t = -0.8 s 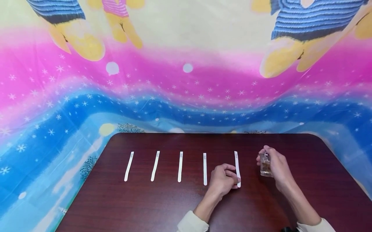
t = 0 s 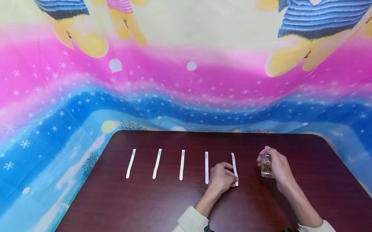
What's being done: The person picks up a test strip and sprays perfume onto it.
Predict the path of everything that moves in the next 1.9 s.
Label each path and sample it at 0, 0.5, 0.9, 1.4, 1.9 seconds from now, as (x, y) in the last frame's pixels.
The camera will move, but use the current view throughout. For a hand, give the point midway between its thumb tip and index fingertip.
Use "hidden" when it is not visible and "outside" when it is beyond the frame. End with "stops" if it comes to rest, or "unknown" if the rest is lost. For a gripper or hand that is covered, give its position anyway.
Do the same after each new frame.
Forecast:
left hand: (238, 175) (238, 175) (238, 175) (234, 172) (222, 169)

